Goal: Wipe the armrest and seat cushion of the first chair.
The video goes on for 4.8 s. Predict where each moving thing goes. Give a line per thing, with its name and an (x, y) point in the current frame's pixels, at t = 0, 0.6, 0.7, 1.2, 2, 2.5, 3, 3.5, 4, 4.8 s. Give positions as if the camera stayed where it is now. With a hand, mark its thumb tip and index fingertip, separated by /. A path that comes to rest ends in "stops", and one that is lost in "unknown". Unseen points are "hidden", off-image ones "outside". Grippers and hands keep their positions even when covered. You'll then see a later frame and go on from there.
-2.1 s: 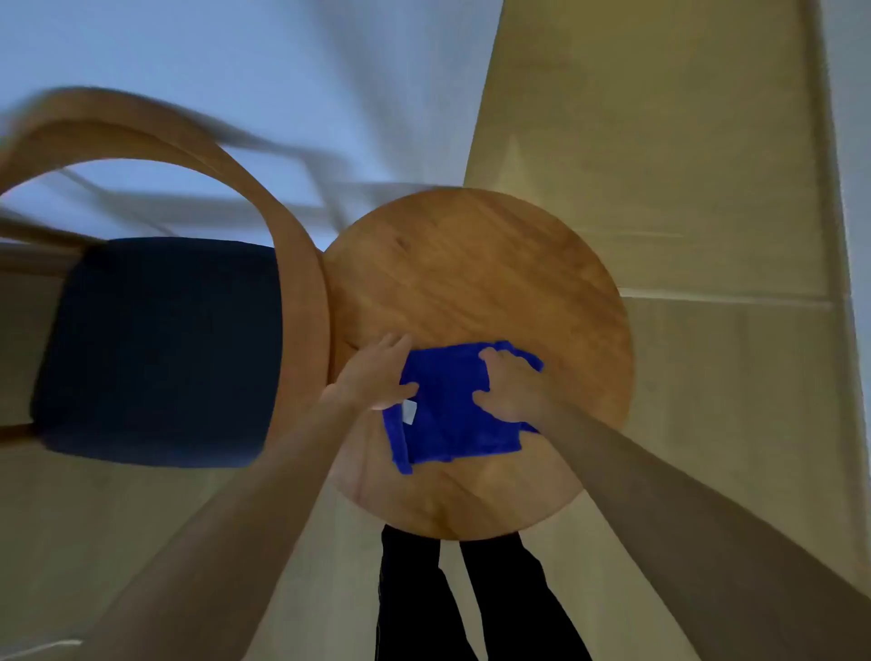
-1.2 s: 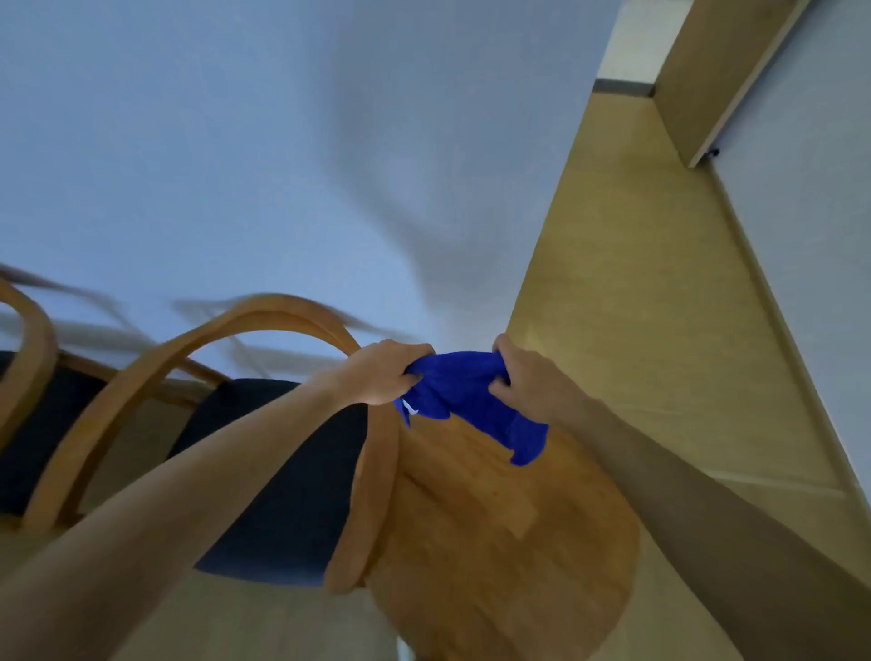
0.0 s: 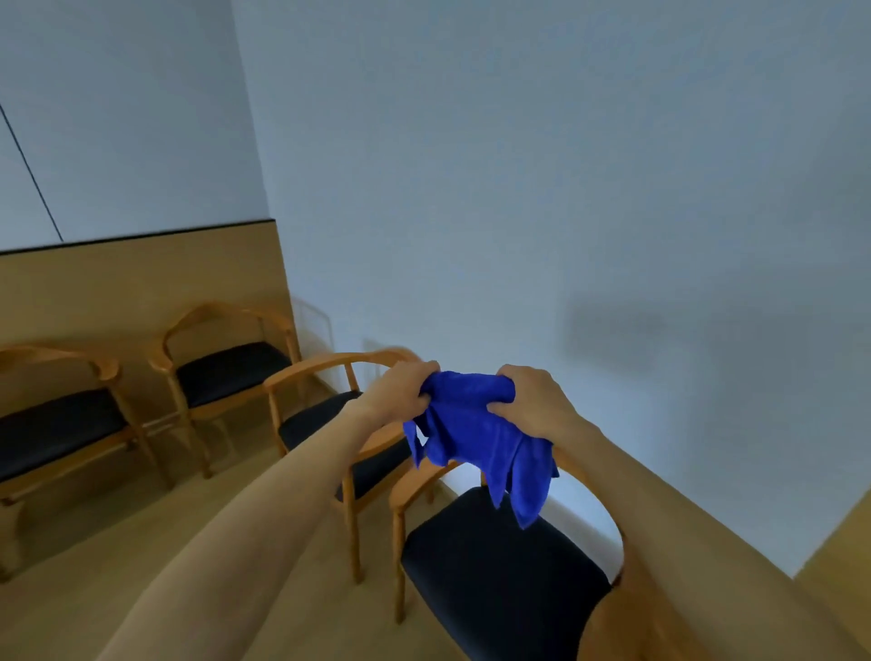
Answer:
blue towel: (476, 429) (395, 496) (392, 494) (407, 474) (437, 450) (398, 477) (386, 470) (384, 467) (402, 448) (383, 461)
left hand: (423, 395)/(436, 390) (357, 468)/(366, 460) (363, 463)/(367, 459) (386, 452)/(388, 448) (388, 450)/(403, 447) (414, 452)/(426, 447) (404, 445)/(413, 443) (394, 437)/(402, 440) (371, 478)/(376, 456) (369, 503)/(377, 476)
right hand: (491, 403)/(496, 392) (415, 482)/(430, 485) (415, 482)/(429, 488) (427, 469)/(435, 476) (426, 448)/(458, 441) (380, 482)/(416, 464) (374, 469)/(410, 457) (372, 464)/(407, 452) (388, 452)/(396, 441) (359, 470)/(379, 461)

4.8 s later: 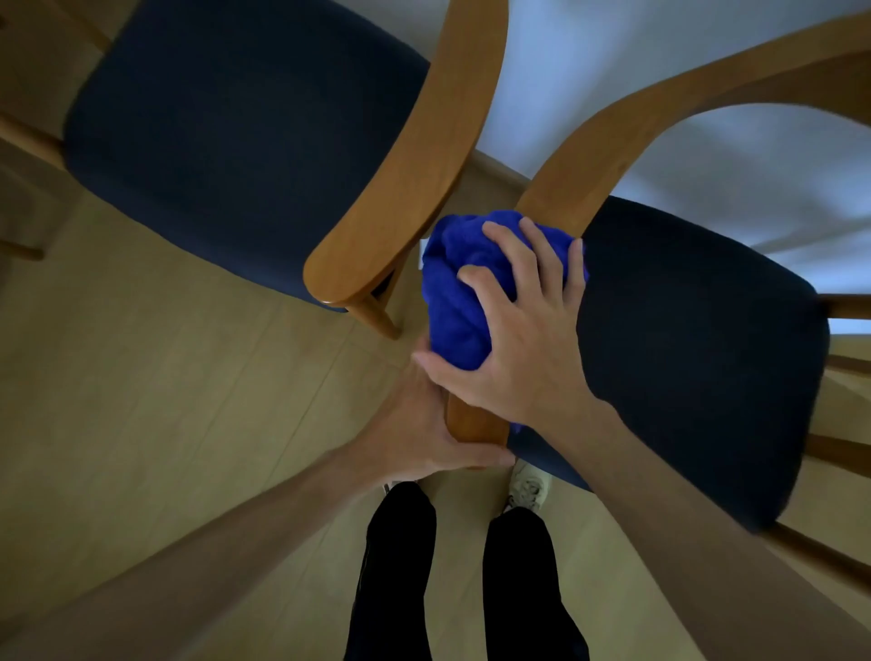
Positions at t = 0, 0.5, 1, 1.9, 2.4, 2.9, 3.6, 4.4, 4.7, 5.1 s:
blue towel: (483, 284) (514, 220) (516, 204) (446, 381) (625, 179) (785, 37) outside outside outside outside
left hand: (516, 451)/(470, 320) (472, 456)/(474, 291) (471, 467)/(461, 337) (483, 248)/(486, 187) (576, 113)/(566, 69) (705, 4)/outside (706, 95)/(697, 83) (706, 96)/(707, 88) (708, 100)/(708, 82) outside
right hand: (424, 345)/(461, 280) (482, 235)/(510, 192) (487, 207)/(508, 177) (457, 409)/(441, 356) (518, 223)/(519, 171) (794, 41)/outside outside outside (868, 91)/outside outside

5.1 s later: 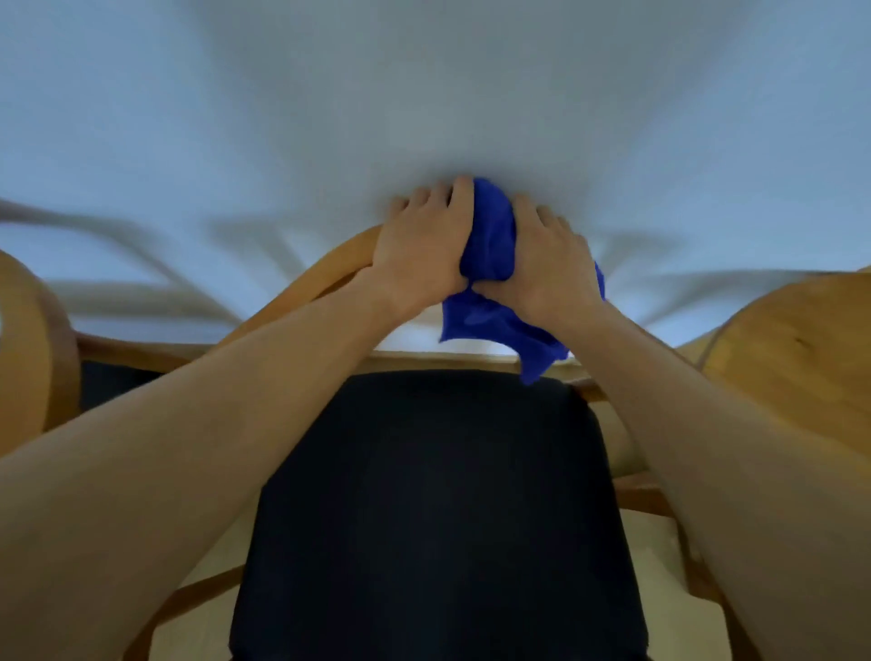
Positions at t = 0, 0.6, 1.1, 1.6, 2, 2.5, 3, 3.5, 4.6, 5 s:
blue towel: (501, 279) (586, 325) (604, 339) (622, 355) (667, 397) (745, 499) (788, 653) outside (517, 276) (354, 282)
left hand: (470, 281)/(462, 199) (510, 291)/(510, 253) (511, 291)/(505, 250) (509, 289)/(501, 240) (511, 297)/(502, 239) (595, 418)/(697, 353) (612, 446)/(705, 360) (619, 430)/(695, 358) (437, 255)/(451, 209) (215, 298)/(222, 285)
right hand: (473, 281)/(508, 211) (573, 329)/(607, 290) (601, 338)/(625, 308) (611, 347)/(639, 311) (639, 394)/(718, 367) (696, 516)/(820, 483) (712, 627)/outside outside (491, 289)/(527, 227) (307, 320)/(285, 263)

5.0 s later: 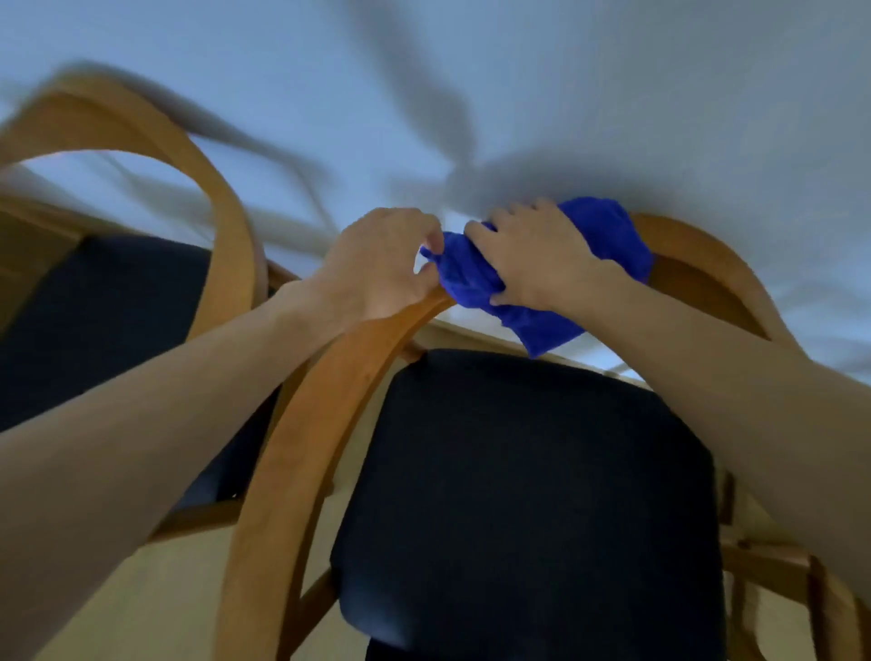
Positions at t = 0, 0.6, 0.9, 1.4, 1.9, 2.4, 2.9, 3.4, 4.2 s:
blue towel: (544, 270) (302, 460) (268, 610) outside outside (531, 407) (491, 483) (482, 472) (499, 369)
left hand: (434, 257)/(438, 246) (200, 539)/(206, 513) outside outside (455, 653)/(466, 637) (491, 413)/(507, 387) (478, 488)/(481, 467) (453, 478)/(462, 406) (458, 378)/(475, 352)
right hand: (487, 294)/(483, 236) (329, 547)/(224, 489) outside outside outside/(553, 608) (556, 422)/(575, 395) (522, 516)/(527, 510) (500, 494)/(511, 408) (523, 402)/(512, 365)

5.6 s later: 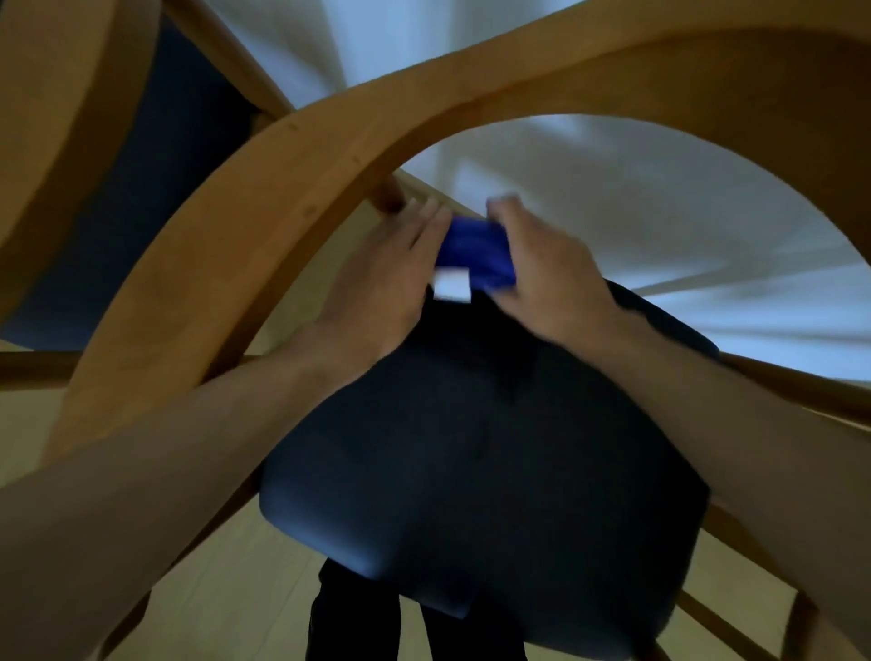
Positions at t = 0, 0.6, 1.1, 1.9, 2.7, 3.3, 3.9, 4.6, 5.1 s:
blue towel: (475, 253) (415, 359) (421, 273) (353, 379) (388, 267) (383, 275) (424, 264) (550, 231) (553, 352)
left hand: (428, 286)/(445, 216) (396, 368)/(418, 325) (348, 365)/(343, 331) (296, 429)/(290, 391) (281, 430)/(263, 383) (291, 433)/(249, 378) (310, 439)/(275, 390) (390, 391)/(381, 333) (440, 369)/(451, 313)
right hand: (480, 293)/(485, 218) (432, 401)/(424, 328) (438, 316)/(429, 234) (388, 395)/(348, 334) (390, 281)/(402, 220) (406, 290)/(406, 246) (454, 281)/(431, 204) (557, 266)/(565, 210) (579, 390)/(574, 326)

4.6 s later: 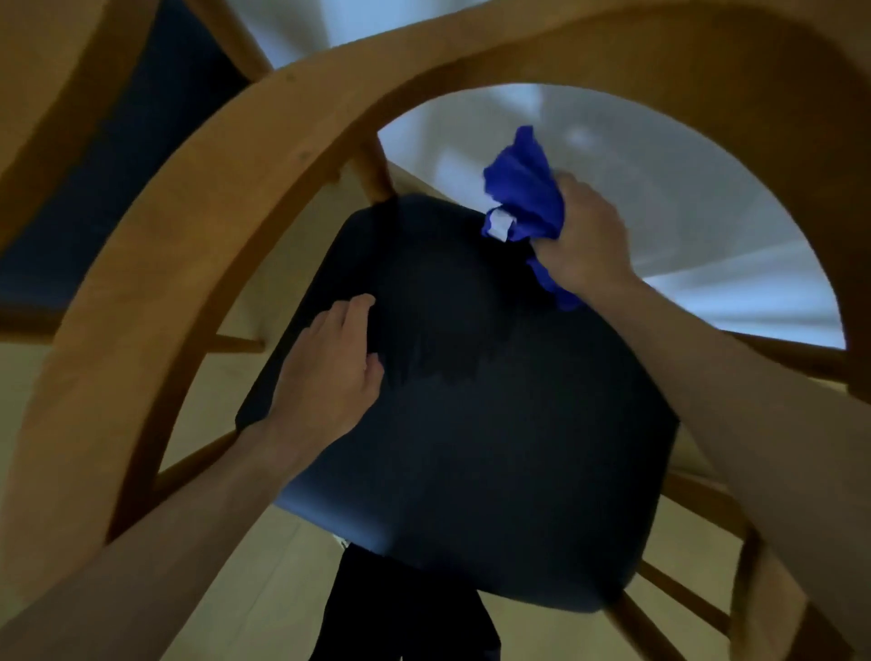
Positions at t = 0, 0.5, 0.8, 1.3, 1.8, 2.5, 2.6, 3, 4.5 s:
blue towel: (528, 204) (530, 316) (567, 278) (623, 269) (567, 412) (645, 391) (678, 343) (602, 476) (554, 443)
left hand: (377, 350)/(368, 295) (425, 330)/(436, 277) (467, 329)/(482, 271) (474, 321)/(493, 267) (533, 358)/(561, 306) (572, 386)/(600, 336) (576, 393)/(601, 342) (570, 436)/(605, 381) (469, 408)/(492, 358)
right hand: (534, 238)/(542, 185) (554, 351)/(549, 291) (577, 318)/(579, 269) (638, 303)/(646, 258) (584, 423)/(584, 384) (654, 420)/(679, 377) (692, 376)/(709, 333) (609, 498)/(608, 454) (534, 479)/(568, 407)

